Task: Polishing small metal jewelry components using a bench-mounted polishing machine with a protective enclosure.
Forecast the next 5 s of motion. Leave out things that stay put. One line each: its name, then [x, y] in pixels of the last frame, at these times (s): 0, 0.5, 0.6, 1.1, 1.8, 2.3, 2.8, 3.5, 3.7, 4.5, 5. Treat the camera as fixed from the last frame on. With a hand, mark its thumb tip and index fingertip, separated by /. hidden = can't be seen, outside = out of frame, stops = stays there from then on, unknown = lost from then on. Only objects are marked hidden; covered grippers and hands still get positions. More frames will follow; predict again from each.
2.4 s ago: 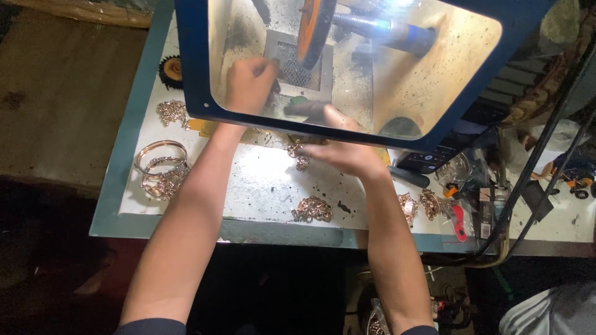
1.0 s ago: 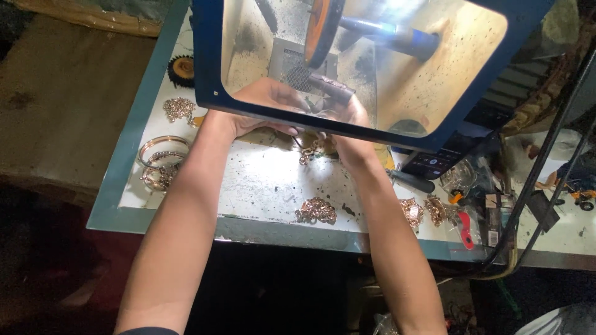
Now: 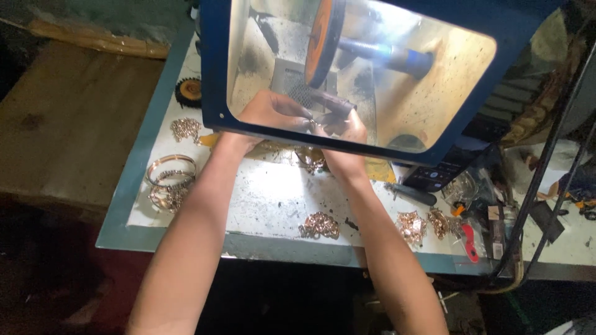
gold link chain bracelet: [315, 140] [311, 122] [311, 121] [304, 115] [309, 117] [296, 115] [296, 119] [299, 118] [297, 116] [313, 109] [317, 118]
green polishing compound lump: hidden hidden hidden hidden hidden [307, 121] [309, 98] [325, 95] [328, 93] hidden hidden
left hand: [309, 124]/[310, 108] [309, 106]/[304, 97] [309, 103]/[305, 95] [298, 103]/[300, 94] [305, 110]/[306, 101] [288, 100]/[285, 92] [285, 102]/[286, 92] [286, 101]/[287, 91] [287, 102]/[285, 91] [312, 105]/[304, 96] [312, 109]/[307, 103]
right hand: [302, 123]/[318, 98] [303, 110]/[325, 89] [303, 107]/[324, 86] [300, 110]/[317, 89] [311, 104]/[317, 94] [314, 134]/[322, 110] [305, 100]/[336, 80] [316, 97]/[348, 79] [318, 97]/[354, 74] [306, 110]/[321, 101] [312, 115]/[324, 113]

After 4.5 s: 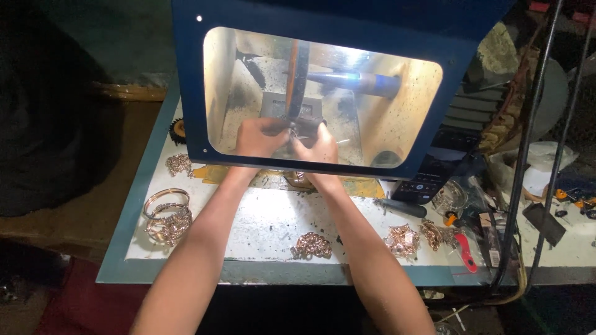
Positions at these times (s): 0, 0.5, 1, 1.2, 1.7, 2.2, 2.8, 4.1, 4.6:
right hand: [287, 135]/[301, 125] [294, 139]/[306, 136] [289, 131]/[297, 122] [286, 132]/[296, 123] [286, 134]/[296, 122] [287, 133]/[295, 119] [288, 132]/[300, 113] [399, 217]/[453, 223] [403, 211]/[462, 220]

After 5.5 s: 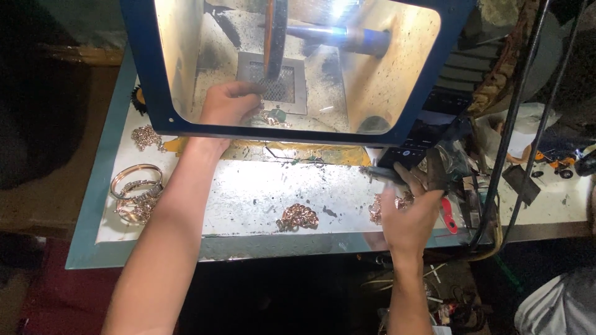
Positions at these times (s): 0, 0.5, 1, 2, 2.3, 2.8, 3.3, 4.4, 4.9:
gold link chain bracelet: [267, 114] [268, 116] [268, 107] [264, 96] [266, 98] [266, 94] stops
left hand: [262, 100]/[260, 84] [264, 100]/[261, 84] [270, 99]/[264, 86] [260, 92]/[261, 81] [257, 83]/[257, 74] [266, 80]/[253, 70] [269, 83]/[253, 70] [267, 82]/[258, 74] [267, 83]/[258, 76]
right hand: [384, 183]/[411, 168] [307, 189]/[312, 158] [255, 107]/[268, 82] [260, 97]/[257, 96] [259, 88]/[258, 95] [269, 81]/[272, 92] [271, 83]/[269, 89] stops

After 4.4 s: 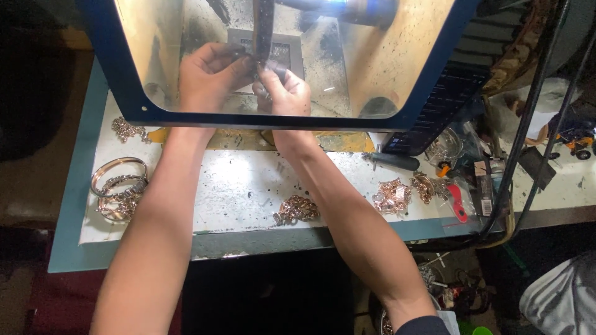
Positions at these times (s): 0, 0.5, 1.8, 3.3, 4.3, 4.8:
left hand: [256, 60]/[246, 51] [257, 61]/[247, 54] [253, 58]/[241, 55] [248, 59]/[237, 51] [245, 65]/[238, 51] [249, 70]/[242, 55]
right hand: [260, 67]/[258, 69] [260, 65]/[257, 68] [257, 61]/[256, 72] [255, 60]/[252, 70] [256, 69]/[247, 62] [259, 73]/[251, 69]

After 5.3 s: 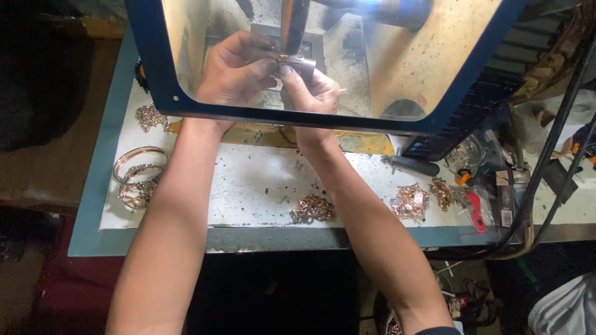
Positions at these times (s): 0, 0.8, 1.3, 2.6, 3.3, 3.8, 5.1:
gold link chain bracelet: [282, 61] [288, 63] [283, 63] [282, 67] [298, 81] [300, 79] [295, 73]
left hand: [273, 64]/[270, 47] [286, 61]/[273, 48] [280, 55]/[270, 46] [276, 67]/[278, 57] [274, 68]/[269, 44] [278, 62]/[261, 37] [280, 56]/[264, 54]
right hand: [284, 68]/[276, 64] [291, 68]/[288, 63] [284, 59]/[281, 63] [287, 71]/[311, 54] [288, 69]/[309, 36] [289, 67]/[317, 43] [281, 56]/[316, 47]

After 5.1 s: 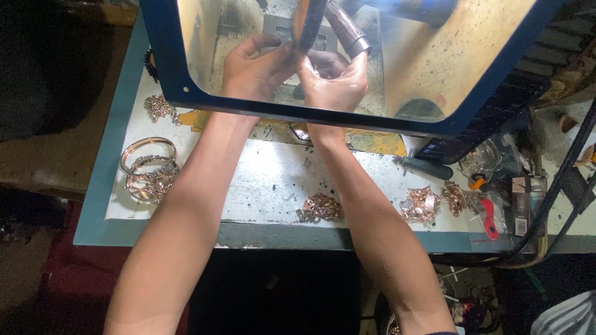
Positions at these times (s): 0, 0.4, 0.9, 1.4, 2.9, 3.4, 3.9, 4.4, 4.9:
gold link chain bracelet: [309, 67] [307, 67] [307, 66] [311, 66] [294, 60] [301, 56] stops
left hand: [294, 48]/[278, 45] [289, 51]/[284, 41] [292, 55]/[287, 43] [297, 54]/[290, 45] [292, 52]/[287, 42] [291, 37]/[294, 36] [291, 37]/[291, 35] stops
right hand: [296, 49]/[333, 40] [294, 60]/[336, 37] [294, 63]/[333, 39] [293, 52]/[336, 23] [291, 65]/[291, 62] [299, 59]/[304, 56] stops

